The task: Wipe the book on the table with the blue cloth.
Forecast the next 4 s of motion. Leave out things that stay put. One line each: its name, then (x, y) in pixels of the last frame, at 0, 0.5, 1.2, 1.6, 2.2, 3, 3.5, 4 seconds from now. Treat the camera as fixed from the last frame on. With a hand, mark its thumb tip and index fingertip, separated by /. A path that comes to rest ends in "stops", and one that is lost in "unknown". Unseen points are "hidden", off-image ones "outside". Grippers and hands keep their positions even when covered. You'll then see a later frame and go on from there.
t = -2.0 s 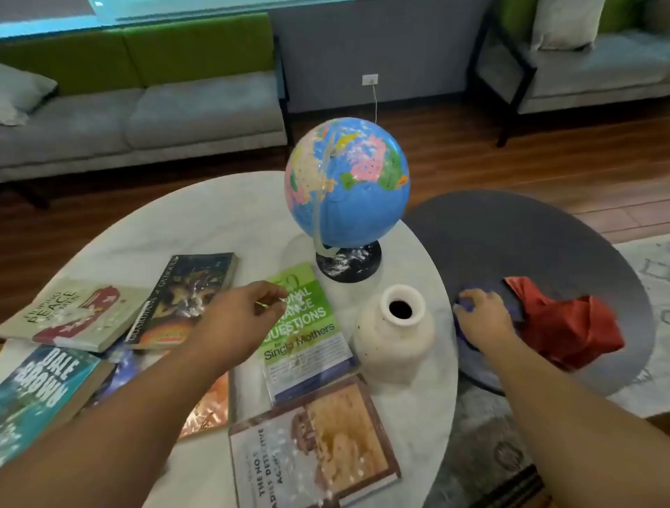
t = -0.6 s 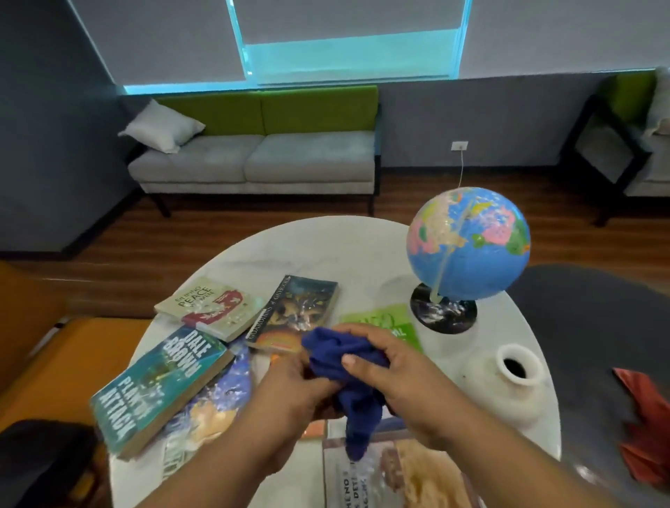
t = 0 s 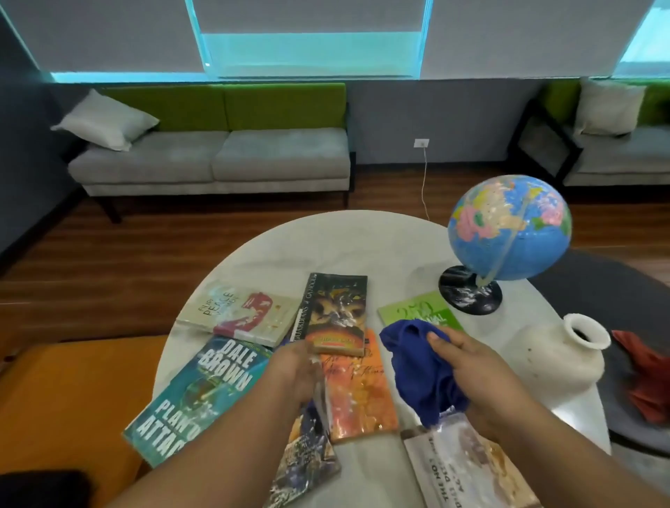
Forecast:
blue cloth: (421, 369) (415, 351) (401, 346) (376, 334) (382, 335) (374, 329) (375, 348) (372, 363)
dark Guardians of Ga'Hoole book: (332, 313) (341, 308) (340, 337) (340, 329) (340, 318) (341, 312) (341, 318) (342, 319)
left hand: (315, 348)/(317, 347) (323, 327)/(326, 330) (327, 377)/(327, 361) (326, 376)/(322, 346) (323, 371)/(321, 341) (327, 360)/(324, 332) (327, 365)/(324, 334) (327, 368)/(325, 335)
right hand: (428, 334)/(415, 330) (423, 319)/(412, 317) (402, 332)/(392, 314) (373, 349)/(364, 329) (375, 349)/(368, 329) (369, 338)/(359, 318) (368, 341)/(356, 323) (362, 350)/(344, 330)

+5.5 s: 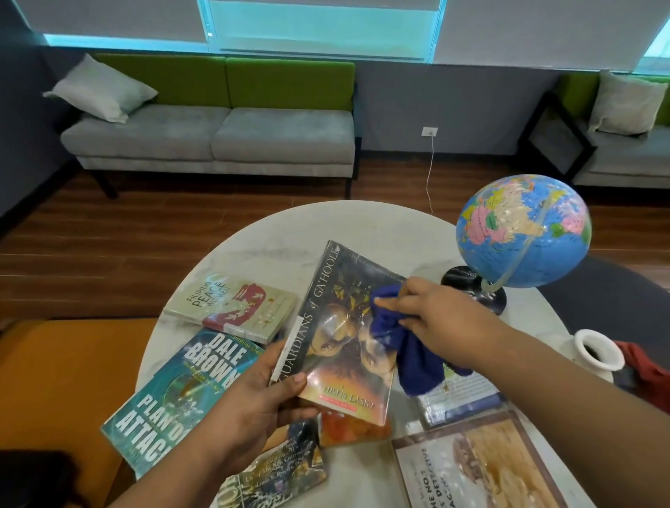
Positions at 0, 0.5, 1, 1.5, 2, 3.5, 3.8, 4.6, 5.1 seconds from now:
blue cloth: (406, 340) (386, 321) (381, 347) (352, 340) (390, 305) (344, 306) (327, 318) (311, 348) (355, 305)
dark Guardians of Ga'Hoole book: (343, 330) (346, 321) (345, 318) (352, 319) (348, 318) (357, 338) (358, 316) (338, 289) (312, 270)
left hand: (310, 380)/(314, 345) (315, 374)/(319, 339) (316, 366)/(316, 332) (321, 369)/(325, 336) (321, 371)/(324, 335) (325, 373)/(328, 339) (328, 373)/(332, 331) (300, 322)/(327, 317) (291, 309)/(300, 287)
right hand: (394, 307)/(375, 292) (388, 329)/(364, 303) (377, 325)/(352, 305) (356, 354)/(326, 326) (389, 305)/(374, 273) (356, 315)/(324, 288) (333, 344)/(300, 307) (337, 387)/(293, 369) (375, 316)/(341, 294)

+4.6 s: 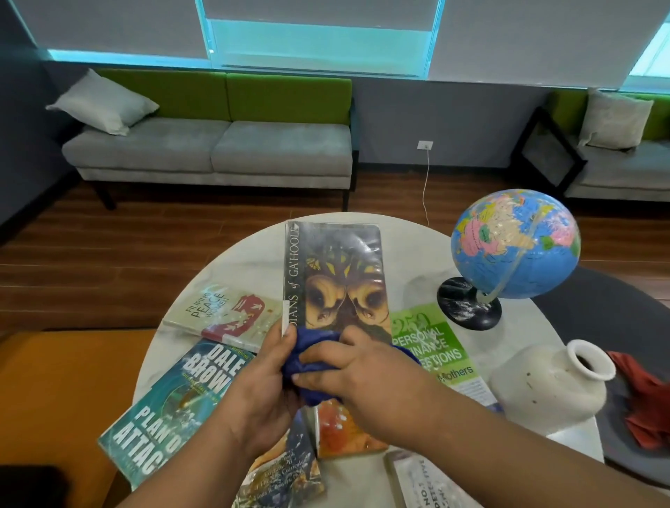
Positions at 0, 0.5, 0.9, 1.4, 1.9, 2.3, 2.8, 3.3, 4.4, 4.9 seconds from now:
blue cloth: (310, 358) (353, 316) (353, 289) (310, 274) (309, 282) (339, 273) (343, 273) (332, 350) (386, 361) (358, 325)
dark Guardians of Ga'Hoole book: (336, 300) (310, 281) (322, 289) (343, 321) (347, 322) (340, 311) (339, 317) (315, 295) (321, 288) (324, 264)
left hand: (298, 333)/(325, 328) (290, 320)/(299, 298) (305, 337)/(310, 310) (314, 358)/(318, 316) (319, 358)/(323, 317) (305, 338)/(322, 313) (295, 333)/(321, 322) (281, 324)/(305, 316) (281, 347)/(274, 326) (250, 357)/(249, 346)
right hand: (335, 397)/(292, 379) (372, 326)/(338, 305) (364, 290)/(337, 264) (322, 306)/(286, 275) (322, 313)/(289, 284) (347, 299)/(326, 260) (350, 295)/(332, 257) (357, 376)/(318, 371) (364, 319)/(355, 305) (352, 295)/(350, 290)

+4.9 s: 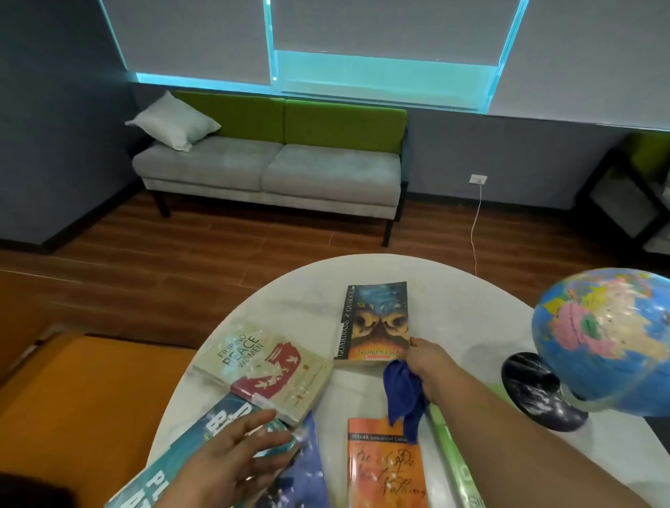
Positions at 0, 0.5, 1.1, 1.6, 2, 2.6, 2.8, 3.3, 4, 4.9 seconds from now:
blue cloth: (404, 396) (413, 399) (420, 417) (434, 464) (393, 495) (427, 430) (369, 459) (389, 476) (395, 458) (382, 454)
dark Guardians of Ga'Hoole book: (374, 323) (384, 338) stops
cream Filipino Peace Women book: (264, 370) (264, 370) (267, 372) (261, 363) (300, 411) (288, 405) (291, 400) (299, 399) (308, 392) (311, 396)
left hand: (283, 443)/(281, 420) (256, 411)/(265, 403) (232, 369)/(214, 393) (231, 364)/(233, 361) (235, 394)/(261, 384) (282, 480)/(270, 383) (301, 480)/(290, 386) (314, 483)/(303, 386) (326, 473)/(317, 382) (327, 482)/(317, 381)
right hand: (399, 358)/(396, 350) (400, 353)/(408, 359) (421, 360)/(412, 358) (432, 391)/(419, 396) (387, 429)/(364, 425) (433, 385)/(417, 368) (363, 436)/(350, 405) (381, 435)/(366, 420) (387, 445)/(366, 436) (376, 440)/(351, 408)

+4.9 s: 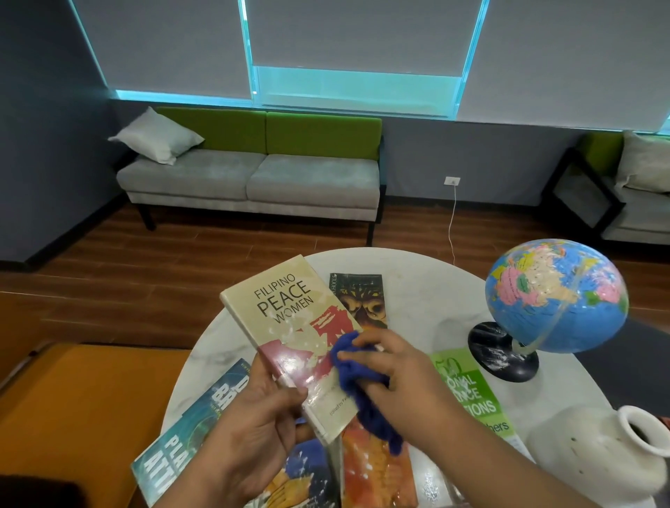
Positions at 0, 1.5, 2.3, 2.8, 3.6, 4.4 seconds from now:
blue cloth: (360, 382) (360, 370) (376, 376) (337, 401) (337, 396) (345, 386)
cream Filipino Peace Women book: (303, 344) (311, 349) (327, 366) (331, 364) (338, 370) (345, 377)
left hand: (318, 395)/(307, 328) (299, 360)/(308, 326) (328, 379)/(327, 350) (335, 426)/(335, 351) (336, 428)/(332, 356) (336, 433)/(339, 355)
right hand: (356, 373)/(335, 351) (356, 357)/(345, 327) (376, 352)/(352, 321) (328, 394)/(307, 363) (339, 388)/(302, 366) (344, 361)/(315, 333)

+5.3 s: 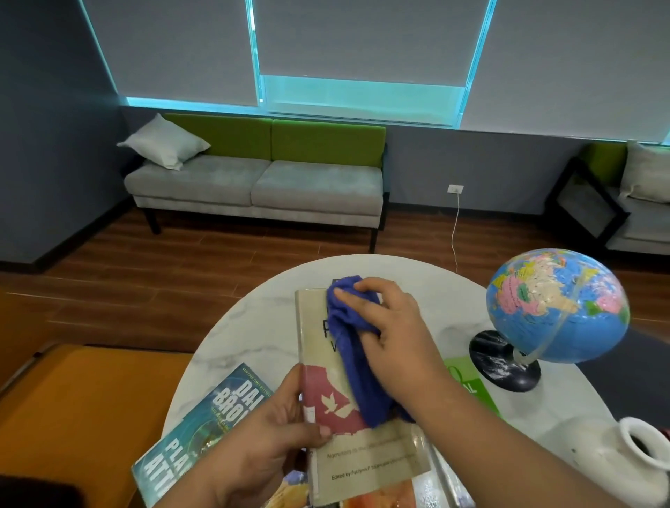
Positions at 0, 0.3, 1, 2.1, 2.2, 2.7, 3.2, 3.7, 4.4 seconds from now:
blue cloth: (357, 351) (343, 417) (365, 395) (359, 401) (333, 418) (368, 386) (339, 360) (359, 345) (401, 360)
cream Filipino Peace Women book: (354, 396) (316, 365) (318, 357) (324, 362) (331, 355) (337, 366) (349, 339) (341, 369) (342, 356)
left hand: (337, 445)/(339, 369) (315, 425)/(306, 346) (301, 364)/(314, 335) (304, 351)/(326, 338) (322, 353)/(329, 337) (351, 430)/(348, 340) (329, 376)/(334, 349) (327, 394)/(337, 370) (323, 379)/(325, 357)
right hand: (360, 323)/(335, 291) (350, 408)/(319, 371) (366, 372)/(342, 338) (352, 361)/(328, 329) (331, 391)/(299, 370) (366, 340)/(349, 314) (339, 340)/(311, 322) (368, 315)/(343, 287) (398, 325)/(386, 318)

